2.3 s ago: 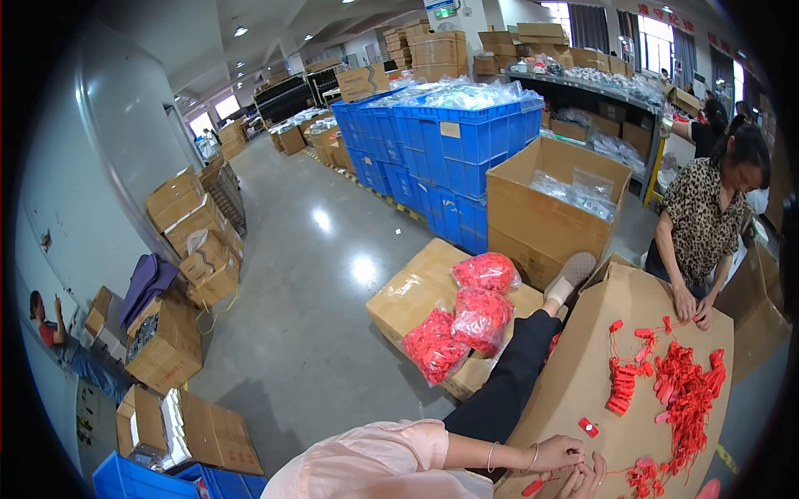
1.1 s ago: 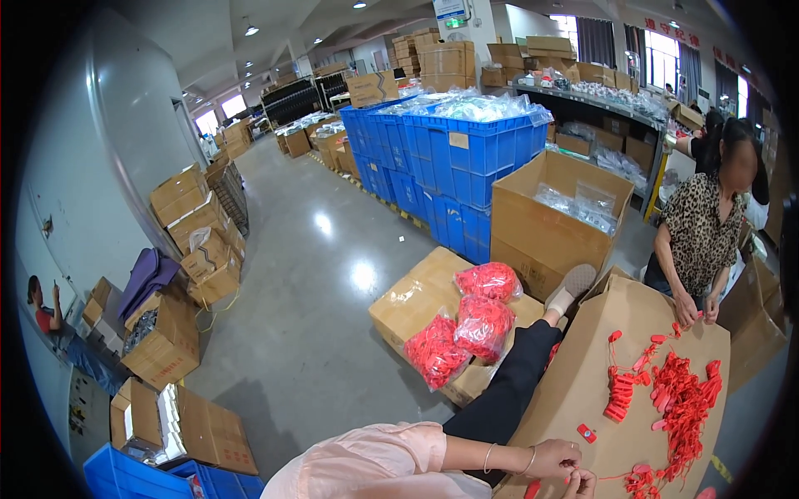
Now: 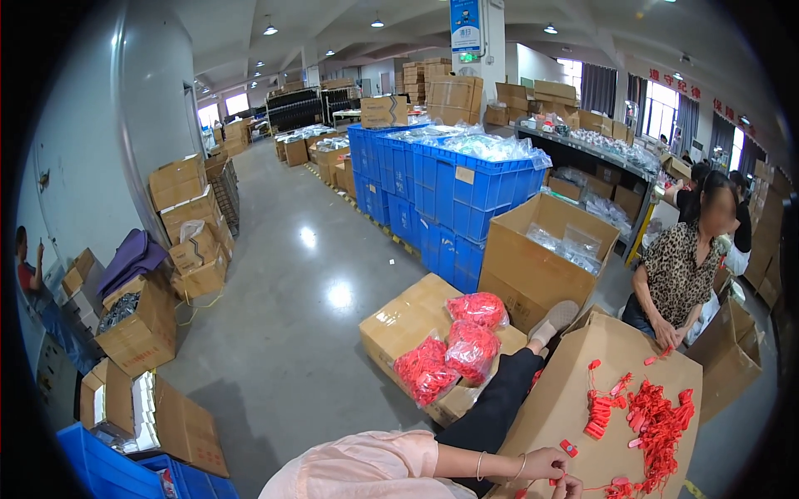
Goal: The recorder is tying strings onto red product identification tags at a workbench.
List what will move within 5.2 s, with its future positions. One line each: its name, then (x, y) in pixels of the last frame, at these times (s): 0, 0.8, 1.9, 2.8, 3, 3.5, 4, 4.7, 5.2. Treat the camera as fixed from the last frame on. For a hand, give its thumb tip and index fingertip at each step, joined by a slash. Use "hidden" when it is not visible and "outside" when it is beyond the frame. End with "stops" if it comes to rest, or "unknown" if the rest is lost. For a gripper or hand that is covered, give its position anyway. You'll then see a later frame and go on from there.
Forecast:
red tag with string: (552, 483) (534, 492) outside (547, 492) (553, 495) (554, 489) (551, 477) (547, 485) (541, 487)
left hand: (561, 476)/(558, 475) (559, 494)/(549, 498) (541, 492)/(536, 491) (547, 491)/(554, 488) (553, 492)/(558, 490) (552, 485)/(557, 484) (555, 466)/(559, 465) (556, 465)/(558, 465) (531, 483)/(532, 480)
right hand: (562, 482)/(562, 480) (569, 482)/(567, 482) outside (552, 496)/(557, 490) outside/(557, 494) (557, 496)/(559, 490) (536, 492)/(544, 489) outside/(543, 493) (552, 492)/(560, 485)

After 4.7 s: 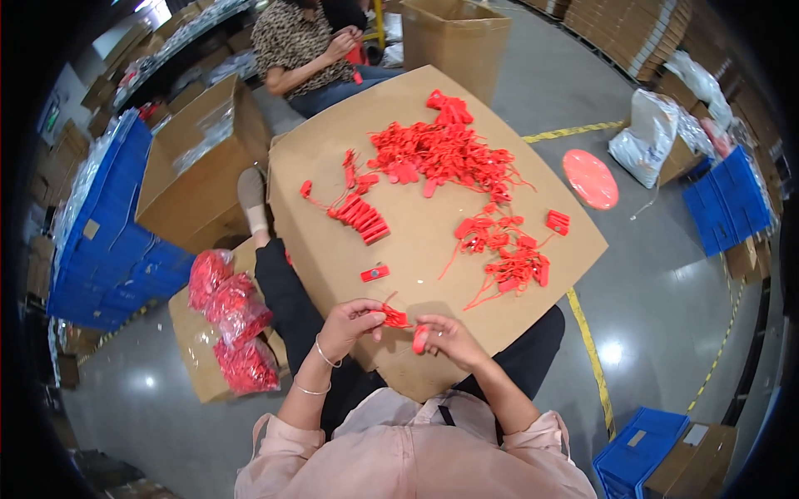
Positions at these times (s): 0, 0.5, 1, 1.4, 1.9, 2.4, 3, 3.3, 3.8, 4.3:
red tag with string: (404, 324) (403, 332) (404, 338) (428, 339) outside hidden hidden hidden hidden hidden
red rectangular plastic tag: (375, 273) (375, 273) (375, 273) (375, 273) (375, 273) (377, 271) (370, 299) (358, 306) (389, 322) (395, 330)
red string with plastic tab: (471, 233) (471, 233) (471, 233) (471, 233) (471, 233) (471, 233) (470, 233) (435, 281) (418, 296) (417, 298)
left hand: (378, 313)/(383, 307) (391, 340)/(390, 335) (396, 339)/(399, 334) (407, 331)/(412, 321) (387, 321)/(391, 317) (378, 277)/(371, 267) (376, 298)/(372, 299) (357, 298)/(362, 299) (392, 328)/(392, 313) (398, 337)/(401, 321)
right hand: (423, 337)/(417, 323) (416, 325)/(413, 310) (415, 330)/(409, 322) (444, 329)/(432, 337) (441, 66)/(434, 65) (448, 323)/(440, 318) (445, 263)/(449, 264) (401, 316)/(407, 313) (415, 331)/(415, 325) (416, 333)/(416, 329)

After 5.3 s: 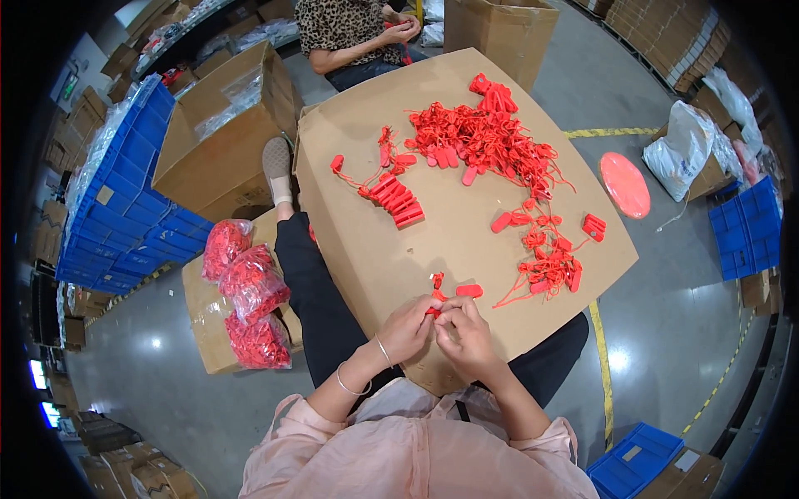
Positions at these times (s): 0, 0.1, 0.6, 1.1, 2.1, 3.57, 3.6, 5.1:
red rectangular plastic tag: (432, 312) (435, 314) (450, 315) (464, 301) (459, 331) (448, 320) (449, 320) (450, 330)
red string with plastic tab: (444, 291) (446, 291) (463, 297) (441, 321) (442, 342) (435, 311) (436, 311) (438, 336)
left hand: (429, 317)/(439, 304) (432, 314)/(442, 303) (448, 307)/(455, 309) (445, 305)/(449, 310) (446, 320)/(455, 323) (445, 309)/(446, 307) (444, 309)/(445, 307) (447, 312)/(448, 318)
right hand: (440, 326)/(444, 321) (443, 329)/(443, 326) (480, 300)/(474, 299) (496, 291)/(490, 283) (471, 302)/(467, 302) (456, 308)/(456, 304) stops

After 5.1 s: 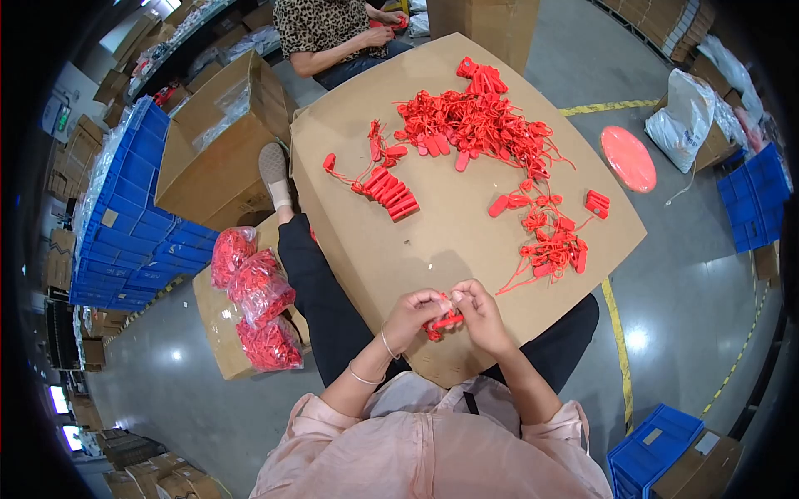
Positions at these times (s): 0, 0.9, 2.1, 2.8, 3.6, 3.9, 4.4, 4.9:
red rectangular plastic tag: (447, 321) (457, 333) (441, 303) (438, 318) (450, 287) (436, 302) (445, 311) (466, 189)
red string with plastic tab: (436, 328) (451, 314) (440, 296) (411, 278) (414, 291) (416, 299) (431, 307) (469, 179)
left hand: (446, 302)/(448, 308) (435, 323)/(434, 326) (438, 304)/(441, 294) (413, 280)/(410, 270) (416, 289)/(415, 284) (425, 301)/(426, 293) (427, 309)/(432, 304) (437, 288)/(441, 279)
right hand: (455, 297)/(451, 296) (465, 333)/(458, 326) (455, 305)/(450, 296) (443, 324)/(440, 303) (455, 287)/(457, 277) (444, 301)/(446, 291) (452, 300)/(448, 296) (485, 224)/(490, 212)

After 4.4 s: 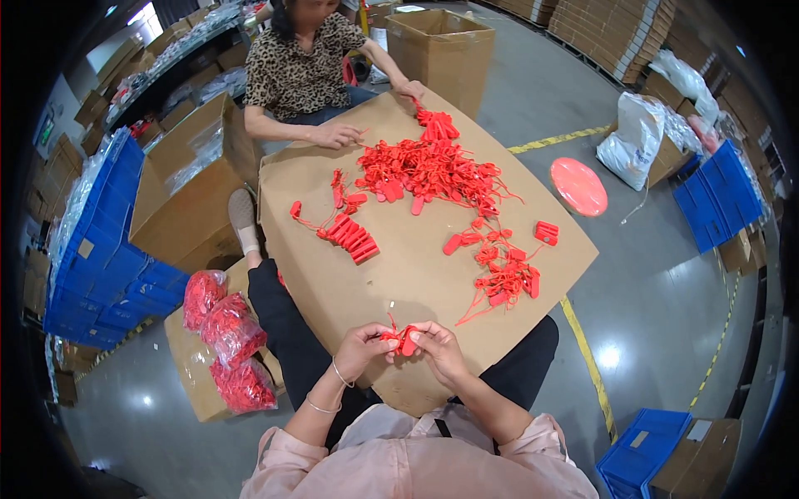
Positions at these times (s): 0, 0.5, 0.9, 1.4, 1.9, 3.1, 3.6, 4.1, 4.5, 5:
red rectangular plastic tag: (408, 341) (418, 231) stops
red string with plastic tab: (395, 338) (421, 222) stops
tangled bunch of red strings: (508, 279) (508, 279) (500, 281) (452, 298) (464, 295) (462, 305) (431, 297) (458, 302) (476, 291) (466, 331)
red rectangular plastic tag: (367, 256) (367, 256) (367, 256) (367, 256) (366, 252) (438, 283) (387, 259) (375, 261) (402, 270) (452, 362)
red string with plastic tab: hidden hidden hidden hidden hidden hidden (470, 323) (507, 304) (518, 297) (501, 277)
left hand: (392, 343)/(396, 338) (400, 323)/(403, 316) (394, 324)/(399, 321) (394, 316)/(395, 310) (366, 261)/(364, 254) (454, 294)/(454, 297) (405, 256)/(410, 258) (388, 261)/(393, 261) (422, 275)/(422, 267) (458, 369)/(462, 364)
right hand: (415, 333)/(411, 330) (441, 262)/(445, 251) (502, 276)/(517, 253) (457, 298)/(461, 280) (433, 355)/(431, 347) (406, 392)/(402, 387) (504, 353)/(501, 347) (578, 326)/(578, 319) (591, 329)/(588, 321) (545, 259)/(539, 250)

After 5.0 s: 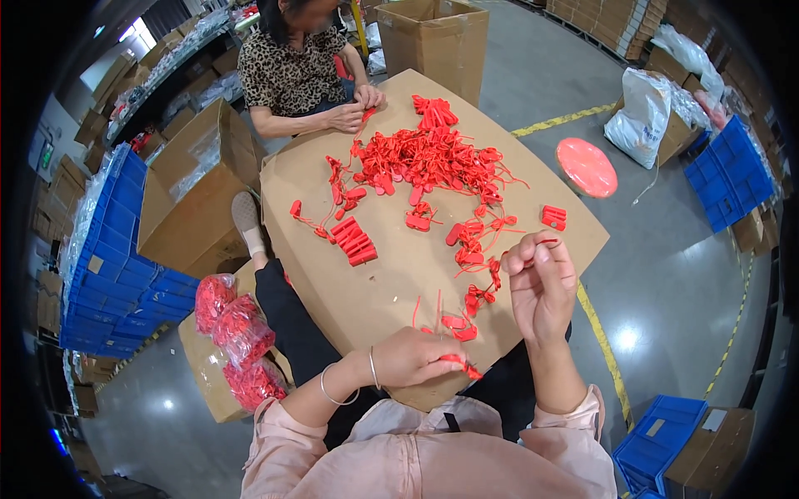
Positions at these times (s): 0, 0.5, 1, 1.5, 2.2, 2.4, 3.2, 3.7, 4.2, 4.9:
tangled bunch of red strings: (464, 327) (431, 330) (407, 296) stops
red rectangular plastic tag: (449, 361) (378, 300) (375, 268) (364, 315) (380, 338) (371, 342) (402, 345) (410, 343) stops
red string with plastic tab: (496, 271) (536, 258) (470, 331) (389, 371) (398, 370) (393, 368) (398, 373) (398, 369) (398, 371) hidden
left hand: (457, 366)/(463, 360) (397, 308)/(403, 307) (390, 267)/(395, 264) (371, 315)/(373, 314) (394, 338)/(397, 344) (385, 342)/(390, 349) (395, 349)/(402, 338) (402, 347)/(411, 335) (408, 349)/(418, 337) (416, 347)/(423, 335)
right hand: (543, 250)/(536, 240) (627, 260)/(623, 245) (584, 345)/(574, 333) (397, 337)/(394, 335) (404, 344)/(401, 338) (404, 347)/(401, 345) (419, 352)/(421, 346) (430, 348)/(429, 344) (428, 350)/(428, 346) (423, 354)/(425, 346)

